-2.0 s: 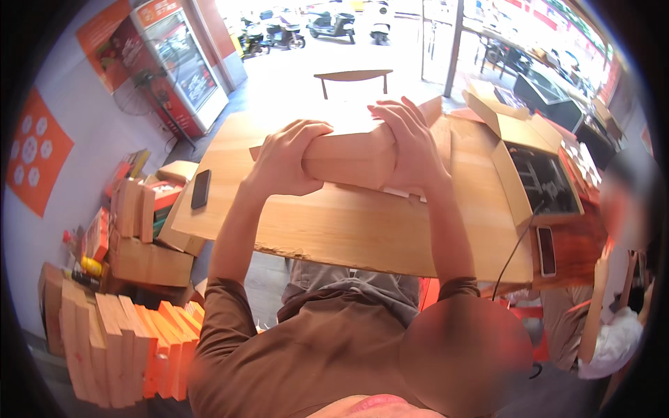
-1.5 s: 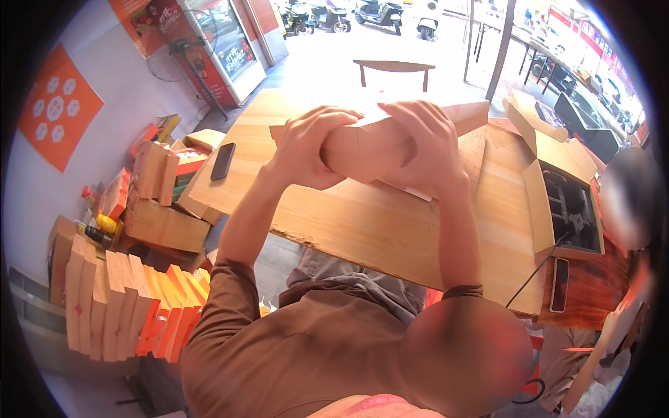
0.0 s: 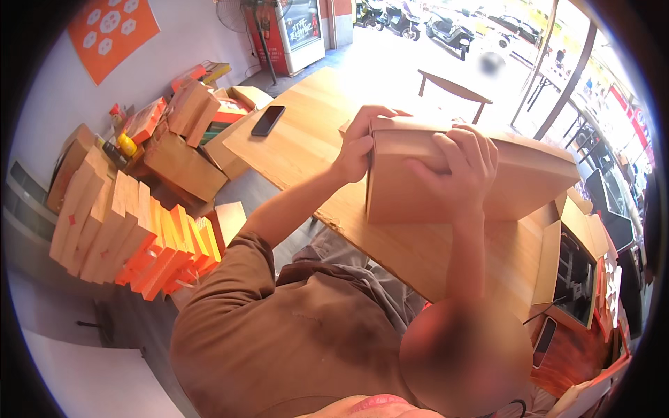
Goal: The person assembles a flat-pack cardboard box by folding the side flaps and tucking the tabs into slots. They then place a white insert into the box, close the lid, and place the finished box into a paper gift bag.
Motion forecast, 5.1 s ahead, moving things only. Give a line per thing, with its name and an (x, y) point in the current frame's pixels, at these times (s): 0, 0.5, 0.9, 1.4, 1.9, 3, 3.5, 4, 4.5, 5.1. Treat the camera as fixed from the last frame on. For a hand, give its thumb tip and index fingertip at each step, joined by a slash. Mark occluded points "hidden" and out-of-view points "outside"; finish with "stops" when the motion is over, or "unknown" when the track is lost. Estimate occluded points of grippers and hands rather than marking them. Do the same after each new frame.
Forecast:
brown cardboard box with red diamond label: (460, 176) (453, 171) (454, 172) (461, 172) (433, 168) (440, 170) (439, 170) (440, 171) (440, 167) (435, 155)
left hand: (371, 125)/(393, 111) (368, 125)/(381, 106) (368, 123)/(380, 105) (402, 171)/(379, 112) (321, 180)/(302, 106) (355, 196)/(361, 173) (386, 166)/(390, 139) (366, 145)/(368, 137) (362, 146)/(360, 132) (351, 131)/(369, 136)
right hand: (412, 157)/(442, 141) (406, 159)/(440, 143) (407, 157)/(440, 143) (410, 160)/(443, 139) (551, 212)/(591, 178) (514, 225)/(520, 213) (481, 207)/(502, 195) (516, 220)/(514, 230) (517, 221)/(513, 214) (528, 220)/(518, 204)

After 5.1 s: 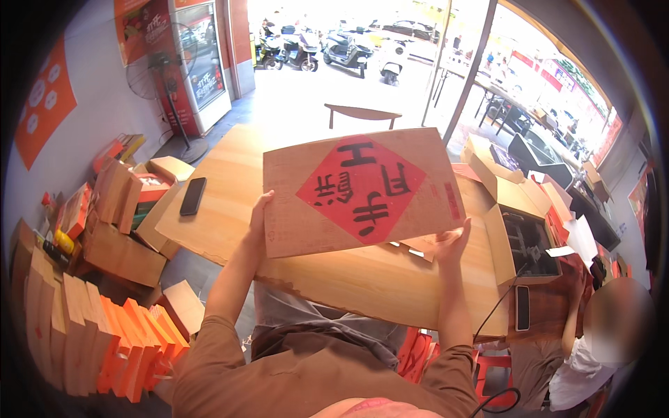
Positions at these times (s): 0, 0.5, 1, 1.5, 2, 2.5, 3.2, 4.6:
brown cardboard box with red diamond label: (361, 191) (382, 200) (349, 249) (294, 184) (269, 167) (268, 169) (269, 208) (256, 154)
flat-pack cardboard gift bag with ribbon handles: (418, 247) (418, 247) (418, 247) (418, 247) (384, 193) (382, 187) (400, 224) (393, 219)
left hand: (274, 192)/(292, 191) (249, 186)/(287, 184) (291, 217)/(305, 210) (233, 189)/(249, 174) (219, 192)/(231, 173) (218, 194)/(229, 174) (209, 221)/(227, 200) (249, 168)/(231, 170)
right hand: (465, 217)/(452, 206) (432, 221)/(418, 212) (403, 228)/(384, 231) (389, 250)/(398, 222) (411, 246)/(401, 223) (419, 235)/(410, 223) (394, 239)/(404, 215) (471, 233)/(489, 230)

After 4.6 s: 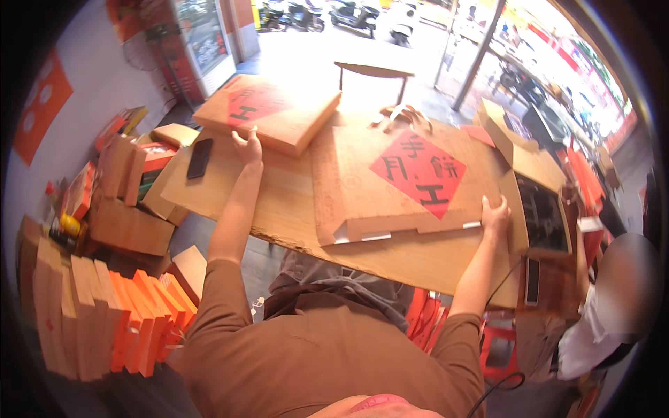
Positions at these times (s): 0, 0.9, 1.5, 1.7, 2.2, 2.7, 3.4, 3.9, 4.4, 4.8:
brown cardboard box with red diamond label: (267, 111) (241, 104) stops
flat-pack cardboard gift bag with ribbon handles: (408, 178) (420, 190) (441, 188) (441, 193) (450, 198) (478, 201) (470, 172) (462, 155) (419, 148) (409, 145)
left hand: (259, 125)/(240, 129) (349, 241)/(345, 201) (341, 242)/(345, 208) (341, 235)/(345, 215) (344, 216)/(355, 213) (349, 158)/(347, 156) (318, 105)/(313, 103) (318, 109)/(321, 100) (340, 142)/(338, 125) (341, 139)/(341, 125)
right hand: (486, 199)/(504, 198) (511, 203)/(508, 197) (503, 203)/(501, 200) (504, 202)/(503, 199) (507, 201)/(503, 198) (524, 213)/(511, 193) (519, 201)/(519, 177) (504, 203)/(515, 189) (507, 201)/(504, 194) (518, 202)/(513, 187)

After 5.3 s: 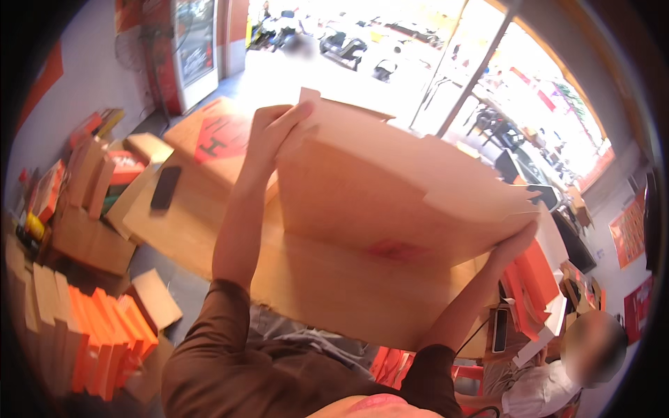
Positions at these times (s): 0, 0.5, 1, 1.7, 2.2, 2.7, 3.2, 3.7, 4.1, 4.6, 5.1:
flat-pack cardboard gift bag with ribbon handles: (392, 199) (379, 195) (381, 199) (390, 199) (394, 202) (401, 204) (394, 204) (393, 205) (398, 206) (399, 209) (406, 226)
left hand: (309, 105)/(300, 130) (313, 124)/(323, 119) (315, 144)/(317, 151) (319, 137)/(320, 143) (317, 133)/(322, 136) (305, 133)/(320, 132) (328, 157)/(340, 148) (329, 162)/(339, 146) (330, 156)/(338, 143) (331, 157)/(339, 139) (328, 174)/(353, 168)
right hand: (534, 225)/(533, 213) (400, 214)/(428, 172) (398, 208)/(419, 181) (406, 206)/(424, 198) (406, 206)/(424, 199) (410, 207)/(427, 198) (404, 203)/(426, 179) (395, 209)/(422, 180) (414, 210)/(447, 186) (423, 226)/(462, 215) (446, 230)/(485, 216)

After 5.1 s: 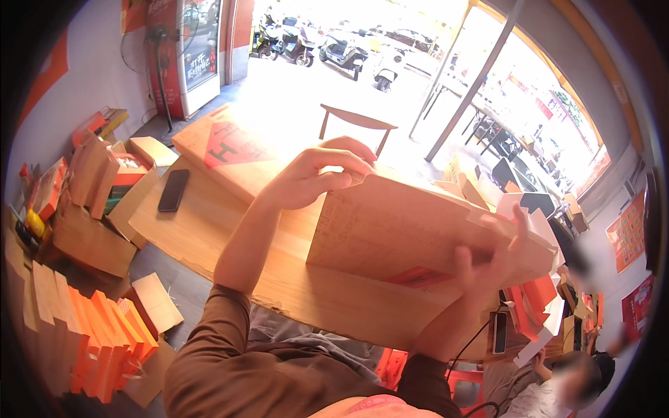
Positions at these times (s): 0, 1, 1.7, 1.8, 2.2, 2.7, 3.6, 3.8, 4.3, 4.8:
flat-pack cardboard gift bag with ribbon handles: (418, 232) (417, 235) (458, 237) (438, 232) (424, 222) (398, 198) (405, 208) (395, 208) (387, 214) (385, 208)
left hand: (346, 182)/(369, 177) (317, 153)/(341, 143) (418, 291)/(423, 215) (418, 300)/(425, 220) (364, 209)/(348, 146) (308, 143)/(310, 107) (231, 146)/(271, 115) (304, 131)/(320, 125) (255, 142)/(318, 156) (296, 152)/(333, 145)
right hand: (454, 235)/(488, 222) (548, 253)/(561, 256) (432, 287)/(485, 284) (398, 280)/(452, 268) (388, 269)/(440, 235) (519, 203)/(509, 191) (525, 224)/(521, 209) (531, 243)/(526, 222) (533, 227)/(524, 209) (534, 233)/(522, 215)

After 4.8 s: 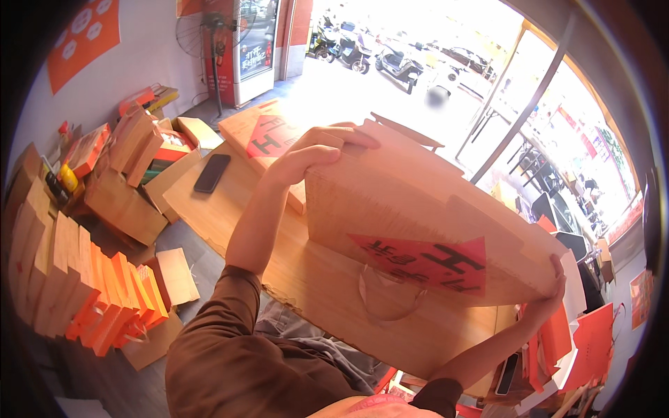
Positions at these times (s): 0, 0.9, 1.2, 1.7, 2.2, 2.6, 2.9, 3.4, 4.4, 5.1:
flat-pack cardboard gift bag with ribbon handles: (418, 225) (423, 224) (424, 223) (428, 231) (442, 265) (434, 270) (439, 285) (434, 296) (418, 264) (406, 277)
left hand: (336, 153)/(374, 152) (332, 153)/(366, 140) (331, 145)/(358, 148) (304, 118)/(343, 123) (287, 140)/(319, 140) (297, 103)/(322, 131) (284, 119)/(315, 134) (272, 122)/(297, 128) (322, 103)/(344, 114) (302, 129)/(316, 116)
right hand: (562, 276)/(554, 255) (553, 283)/(549, 262) (557, 274)/(549, 258) (556, 271)/(542, 254) (551, 295)/(531, 285) (540, 312)/(532, 299) (534, 347)/(534, 324) (554, 344)/(539, 330) (551, 302)/(559, 276) (556, 308)/(560, 271)

